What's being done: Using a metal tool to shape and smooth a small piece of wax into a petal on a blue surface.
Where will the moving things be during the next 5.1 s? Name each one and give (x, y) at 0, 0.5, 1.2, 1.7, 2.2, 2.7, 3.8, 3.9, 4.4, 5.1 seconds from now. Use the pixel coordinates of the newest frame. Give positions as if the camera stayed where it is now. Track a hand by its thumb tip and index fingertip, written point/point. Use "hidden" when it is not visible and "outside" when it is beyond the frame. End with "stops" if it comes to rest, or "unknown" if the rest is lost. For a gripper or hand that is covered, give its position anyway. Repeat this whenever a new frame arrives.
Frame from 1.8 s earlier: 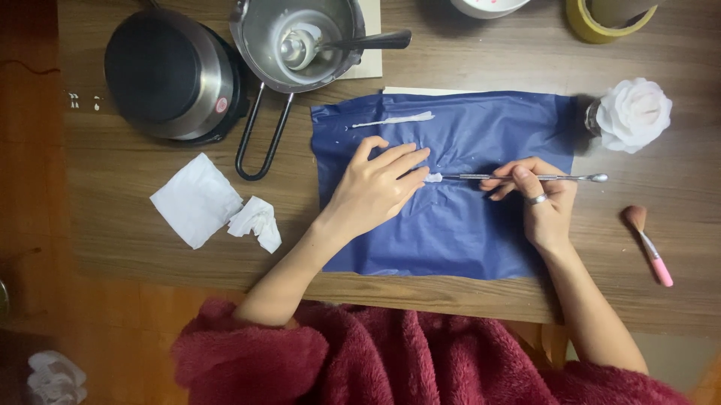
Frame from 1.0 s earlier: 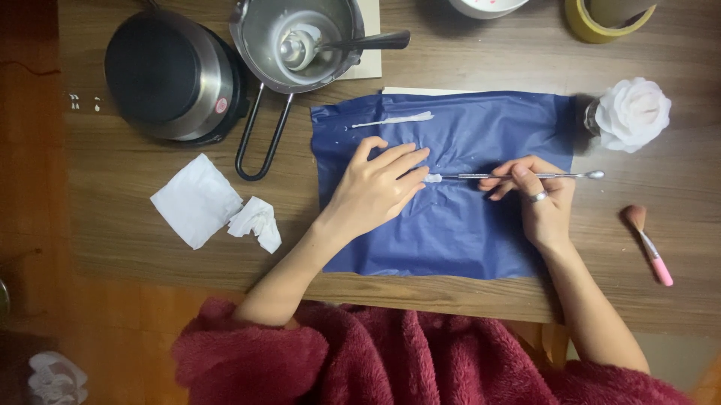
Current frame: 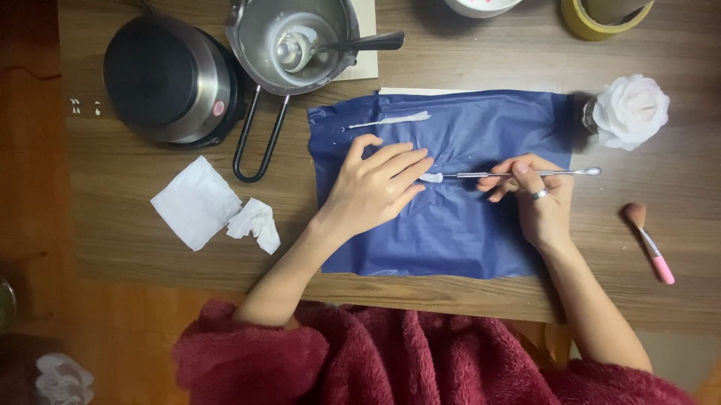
metal sculpting tool: (515, 173) (519, 180) (522, 183) (523, 184) (523, 184) (522, 186) (569, 151) (565, 155) (501, 215) (495, 213)
small white wax petal: (430, 178) (432, 183) (432, 180) (432, 181) (431, 181) (429, 182) (435, 180) (434, 181) (440, 203) (436, 196)
left hand: (425, 183)/(429, 165) (434, 190)/(435, 177) (433, 187)/(433, 178) (433, 188)/(433, 179) (431, 184)/(432, 181) (427, 186)/(429, 185) (434, 190)/(434, 190) (434, 192)/(435, 192) (436, 211)/(440, 219) (438, 210)/(439, 186)
right hand: (518, 163)/(496, 171) (526, 172)/(503, 176) (531, 177)/(507, 181) (531, 177)/(508, 179) (530, 178)/(507, 180) (531, 181)/(508, 182) (582, 162)/(530, 144) (575, 168)/(523, 134) (448, 207)/(445, 186) (449, 191)/(452, 191)

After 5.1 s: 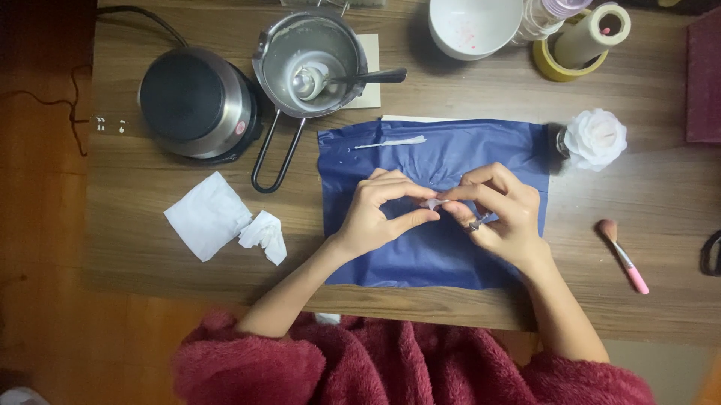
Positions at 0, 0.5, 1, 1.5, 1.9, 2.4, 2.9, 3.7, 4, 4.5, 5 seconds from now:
metal sculpting tool: (487, 218) (482, 216) (478, 218) (479, 219) (480, 212) (478, 208) (472, 209) (472, 213) (473, 213) (477, 200) (468, 204)
small white wax petal: (435, 204) (435, 204) (436, 203) (435, 204) (433, 197) (430, 193) (433, 193) (433, 193) (434, 192) (434, 190) (422, 182)
left hand: (436, 216)/(438, 195) (436, 214)/(437, 199) (432, 208)/(433, 202) (433, 199)/(446, 203) (429, 196)/(437, 186) (435, 203)/(437, 185) (430, 197)/(434, 188) (429, 192)/(434, 188) (428, 191)/(434, 187) (431, 193)/(438, 183) (416, 179)/(422, 173)
right hand: (446, 199)/(448, 199) (444, 200)/(446, 200) (443, 200)/(443, 202) (444, 200)/(444, 200) (444, 200)/(446, 183) (441, 194)/(444, 194) (438, 193)/(440, 193) (441, 193)/(440, 195) (442, 191)/(442, 191) (443, 190)/(448, 179) (441, 193)/(430, 184)

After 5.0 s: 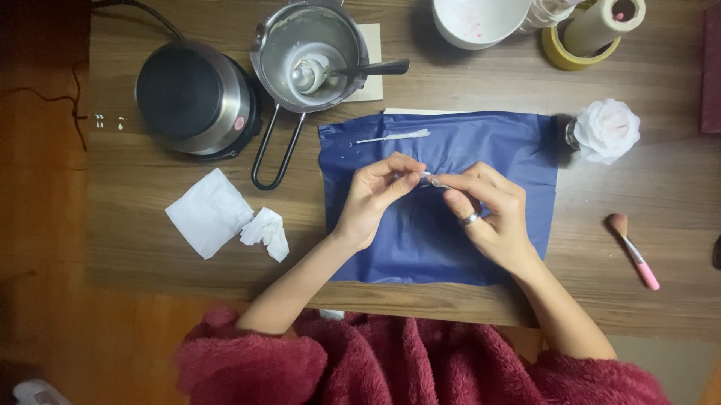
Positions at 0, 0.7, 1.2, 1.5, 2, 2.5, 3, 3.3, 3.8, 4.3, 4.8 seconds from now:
metal sculpting tool: (473, 199) (458, 204) (463, 208) (467, 210) (470, 208) (473, 206) (474, 200) (476, 199) (475, 199) (490, 205) (491, 204)
small white wax petal: (426, 177) (414, 167) (415, 165) (422, 168) (423, 172) (424, 172) (425, 174) (423, 171) (424, 171) (429, 179) (425, 181)
left hand: (419, 174)/(425, 168) (418, 173)/(425, 158) (414, 170)/(418, 152) (418, 175)/(425, 159) (419, 177)/(424, 164) (423, 176)/(427, 158) (424, 177)/(431, 167) (413, 167)/(427, 164) (416, 170)/(426, 161) (428, 183)/(433, 164) (430, 186)/(435, 170)

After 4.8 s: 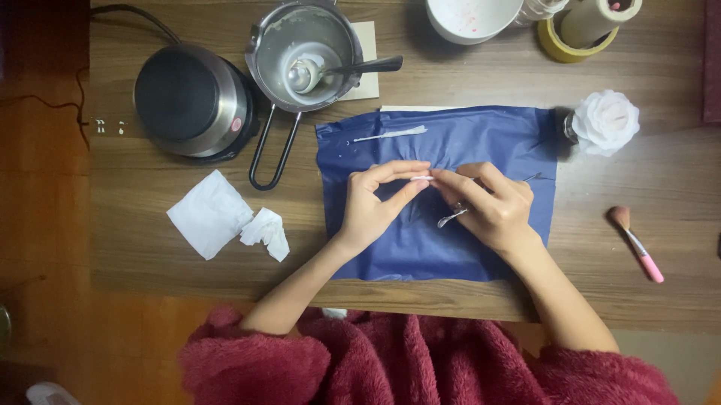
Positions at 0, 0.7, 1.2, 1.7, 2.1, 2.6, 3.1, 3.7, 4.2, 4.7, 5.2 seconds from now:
metal sculpting tool: (488, 199) (480, 206) (476, 209) (465, 187) (466, 186) (460, 184) stops
small white wax petal: (422, 178) (426, 183) (427, 182) (420, 167) (400, 152) (410, 161) (419, 171) (461, 146) (474, 162) (462, 196) (457, 200)
white wick with wax tip: (391, 134) (391, 134) (391, 134) (391, 134) (391, 134) (391, 134) (391, 134) (407, 130) (437, 168) (455, 201) (456, 203)
left hand: (427, 182)/(431, 166) (427, 186)/(431, 167) (428, 185)/(435, 176) (414, 169)/(421, 157) (395, 154)/(401, 137) (402, 159)/(411, 151) (416, 173)/(423, 158) (405, 127)/(400, 128) (440, 167)/(440, 165) (451, 195)/(462, 187) (448, 195)/(462, 187)
right hand: (448, 178)/(440, 173) (440, 181)/(437, 181) (440, 184)/(439, 182) (437, 184)/(456, 146) (426, 174)/(428, 172) (422, 176)/(423, 173) (420, 183)/(425, 180) (461, 151)/(463, 152) (467, 167)/(470, 166) (456, 194)/(467, 189) (457, 199)/(464, 195)

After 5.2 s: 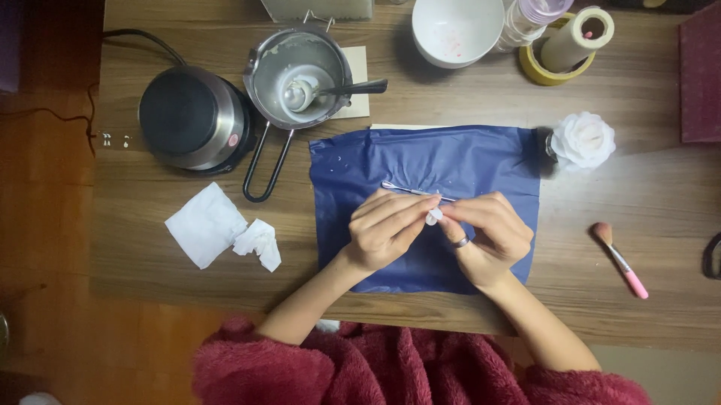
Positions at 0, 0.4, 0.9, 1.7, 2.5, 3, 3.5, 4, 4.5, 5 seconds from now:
small white wax petal: (436, 214) (435, 215) (433, 214) (425, 213) (437, 225) (436, 225) (433, 226) (427, 228) (422, 221) (413, 212)
white wick with wax tip: (431, 216) (431, 219) (427, 217) (433, 214) (438, 220) (442, 220) (451, 211) (455, 218) (442, 219) (435, 212)
left hand: (426, 209)/(439, 201) (427, 209)/(440, 204) (427, 210)/(436, 204) (436, 216)/(441, 200) (428, 217)/(440, 210) (435, 222)/(447, 204) (430, 218)/(446, 205) (442, 231)/(442, 212) (439, 224)/(435, 213) (436, 214)/(436, 210)
right hand: (437, 213)/(443, 209) (438, 214)/(442, 210) (437, 213)/(439, 211) (444, 212)/(438, 213) (435, 224)/(439, 217) (440, 223)/(448, 219) (447, 215)/(444, 217) (451, 222)/(442, 221) (436, 219)/(441, 209) (449, 201)/(436, 213)

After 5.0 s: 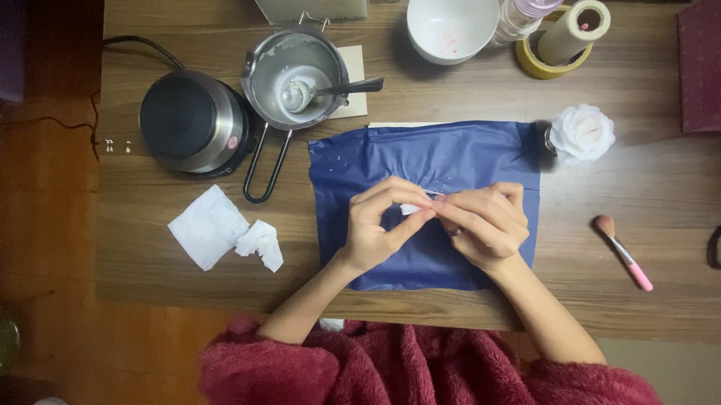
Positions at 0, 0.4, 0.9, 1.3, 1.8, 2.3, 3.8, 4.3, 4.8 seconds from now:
small white wax petal: (411, 208) (412, 200) (412, 195) (424, 207) (436, 218) (443, 209) (442, 216) (440, 219) (441, 226)
white wick with wax tip: (431, 207) (430, 200) (429, 198) (434, 207) (429, 214) (433, 210) (435, 215) (433, 217) (434, 224)
left hand: (433, 209)/(433, 205) (428, 202)/(427, 195) (425, 201)/(424, 185) (436, 211)/(429, 192) (437, 214)/(436, 206) (434, 213)/(438, 203) (436, 219)/(439, 211) (438, 224)/(438, 213) (434, 227)/(433, 223)
right hand: (447, 196)/(435, 209) (437, 194)/(434, 196) (430, 204)/(430, 198) (435, 205)/(435, 200) (442, 217)/(446, 204) (451, 221)/(461, 218) (440, 220)/(453, 217) (432, 233)/(448, 208) (434, 232)/(439, 217)

